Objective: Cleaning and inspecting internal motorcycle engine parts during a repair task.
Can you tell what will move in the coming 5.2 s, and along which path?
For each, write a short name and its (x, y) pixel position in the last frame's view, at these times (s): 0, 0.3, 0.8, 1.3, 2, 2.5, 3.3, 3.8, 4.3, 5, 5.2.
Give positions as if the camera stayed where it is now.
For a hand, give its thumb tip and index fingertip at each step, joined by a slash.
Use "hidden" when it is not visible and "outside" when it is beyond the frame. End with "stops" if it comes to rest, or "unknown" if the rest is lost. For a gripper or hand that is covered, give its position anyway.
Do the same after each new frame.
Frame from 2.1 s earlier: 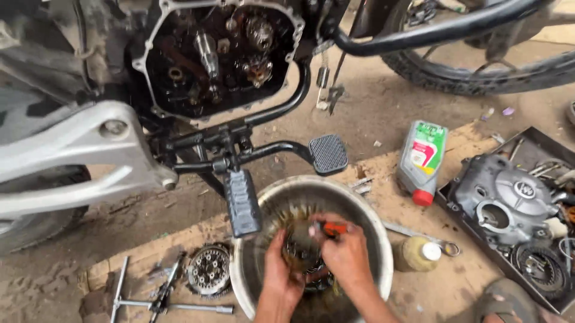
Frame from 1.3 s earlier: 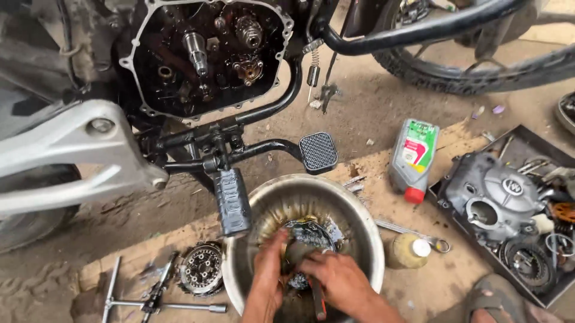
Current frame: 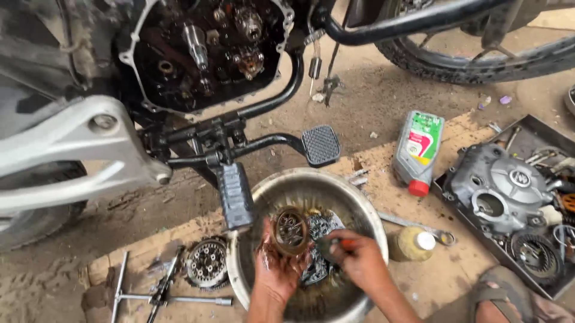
round oily clutch hub: (290, 230) (286, 253) (292, 250) (280, 258) (283, 247) (287, 240) (298, 241) (300, 240) (291, 242) (293, 243) (293, 254)
red-handled cleaning brush: (340, 244) (334, 245) (336, 243) (332, 251) (325, 268) (326, 241) (308, 239) (335, 230) (327, 262) (313, 265) (331, 241)
left hand: (265, 226)/(288, 221) (259, 239)/(285, 229) (266, 235)/(292, 233) (263, 238)/(282, 233) (270, 230)/(281, 228) (282, 224)/(291, 214) (277, 225)/(284, 220) (284, 223)/(299, 220) (273, 226)/(291, 225) (277, 226)/(293, 222) (279, 225)/(294, 225)
right hand: (340, 260)/(323, 240) (313, 250)/(313, 242) (324, 256)/(316, 243) (318, 250)/(315, 241) (340, 280)/(320, 258) (305, 249)/(311, 238) (304, 250)/(302, 234) (302, 245)/(308, 239) (323, 260)/(320, 247) (312, 267)/(292, 240) (314, 240)/(312, 226)

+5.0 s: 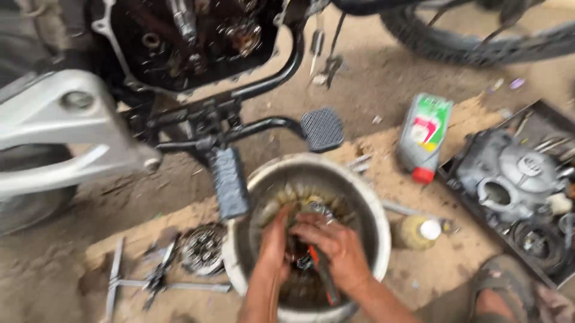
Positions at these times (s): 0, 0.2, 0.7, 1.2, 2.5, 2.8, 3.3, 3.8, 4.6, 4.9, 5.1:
round oily clutch hub: (295, 233) (294, 245) (299, 234) (296, 241) hidden hidden hidden hidden hidden (216, 248) (216, 248)
red-handled cleaning brush: (315, 257) (333, 232) (338, 231) (367, 225) (317, 248) (317, 248) (314, 245) (311, 242) (321, 238) (315, 238) (312, 243)
black cylinder head cover: hidden hidden hidden hidden outside outside outside outside (552, 137) stops
right hand: (314, 259)/(294, 232) (316, 231)/(314, 217) (317, 247)/(312, 233) (337, 230)/(336, 214) outside outside outside outside outside (571, 209)/(566, 185) outside

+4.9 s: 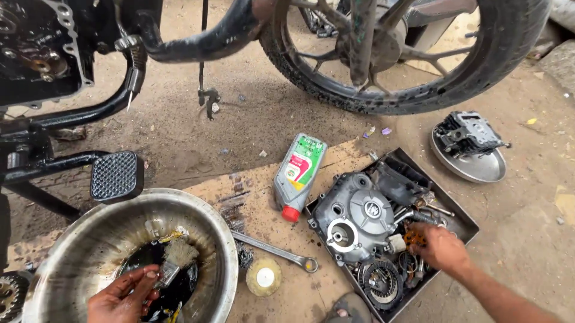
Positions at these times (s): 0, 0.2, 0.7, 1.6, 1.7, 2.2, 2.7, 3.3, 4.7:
red-handled cleaning brush: (165, 276) (160, 282) (178, 267) hidden hidden hidden hidden hidden hidden
black cylinder head cover: (401, 181) (401, 181) (401, 181) (401, 181) (401, 181) (404, 175) (401, 177) (417, 173) (349, 221)
orange plastic gear: (414, 237) (439, 222) (443, 215) stops
gray metal crankcase cover: (356, 219) (356, 219) (359, 219) (371, 152) (372, 136) (356, 173) (353, 209) (363, 208) (391, 204)
left hand: (151, 276)/(153, 270) (139, 276)/(143, 271) (277, 238)/(272, 225) (335, 171)/(329, 174) (336, 153)/(330, 157) (325, 184)/(318, 188) (328, 221)/(314, 222) (339, 222)/(327, 220) (311, 192)/(337, 192)
right hand: (413, 247)/(414, 225) (430, 231)/(435, 209) (387, 216)/(399, 218) (436, 163)/(432, 160) (421, 172)/(437, 158) (412, 187)/(416, 175) (457, 200)/(466, 193) (410, 205)/(413, 193) (355, 256)/(359, 240)

